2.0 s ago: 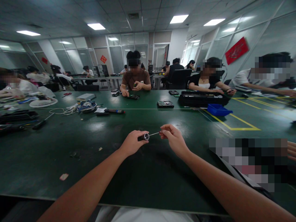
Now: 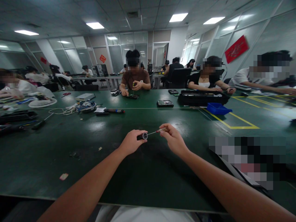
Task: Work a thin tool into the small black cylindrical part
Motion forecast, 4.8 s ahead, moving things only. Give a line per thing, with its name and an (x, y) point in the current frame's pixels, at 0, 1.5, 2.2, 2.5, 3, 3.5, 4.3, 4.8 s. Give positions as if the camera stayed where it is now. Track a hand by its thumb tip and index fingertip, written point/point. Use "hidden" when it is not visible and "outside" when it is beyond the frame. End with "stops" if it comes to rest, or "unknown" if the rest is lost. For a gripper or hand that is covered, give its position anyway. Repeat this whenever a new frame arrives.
right hand: (161, 130)/(159, 129) (162, 127)/(160, 128) (162, 126)/(160, 128) (162, 126)/(160, 128) (161, 130)/(159, 129) (162, 130)/(157, 129) (163, 125)/(161, 127) (159, 131)/(157, 129)

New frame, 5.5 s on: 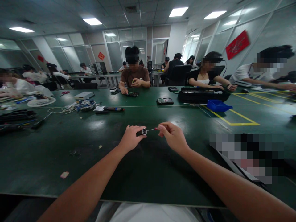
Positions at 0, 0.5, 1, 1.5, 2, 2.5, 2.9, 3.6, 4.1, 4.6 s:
small black cylindrical part with silver rim: (142, 132) (143, 133) (142, 133) (142, 134) (142, 132) (142, 133) (143, 133) (143, 134) (141, 132) (136, 129)
left hand: (145, 136)/(147, 128) (146, 138)/(148, 129) (146, 138)/(148, 130) (145, 136)/(148, 129) (144, 135)/(147, 128) (145, 136)/(148, 129) (145, 137)/(148, 128) (145, 138)/(148, 130) (145, 136)/(146, 129) (142, 125)/(144, 126)

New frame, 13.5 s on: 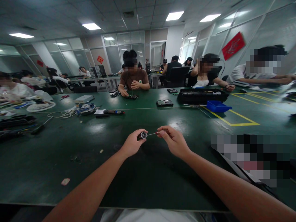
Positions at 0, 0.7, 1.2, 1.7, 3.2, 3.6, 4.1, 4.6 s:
right hand: (161, 131)/(158, 130) (159, 135)/(157, 134) (161, 133)/(157, 128) (159, 133)/(156, 135) (160, 130)/(159, 132) (161, 130)/(158, 132) (161, 130)/(158, 128) (164, 125)/(162, 129)

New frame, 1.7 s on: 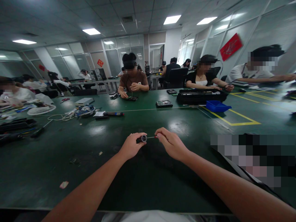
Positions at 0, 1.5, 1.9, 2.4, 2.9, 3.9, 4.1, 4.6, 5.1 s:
right hand: (158, 134)/(155, 136) (159, 131)/(158, 132) (160, 131)/(157, 133) (160, 131)/(157, 128) (163, 125)/(161, 130) (159, 129)/(160, 133) (159, 131)/(159, 134) (159, 132)/(155, 129) (159, 133)/(157, 128)

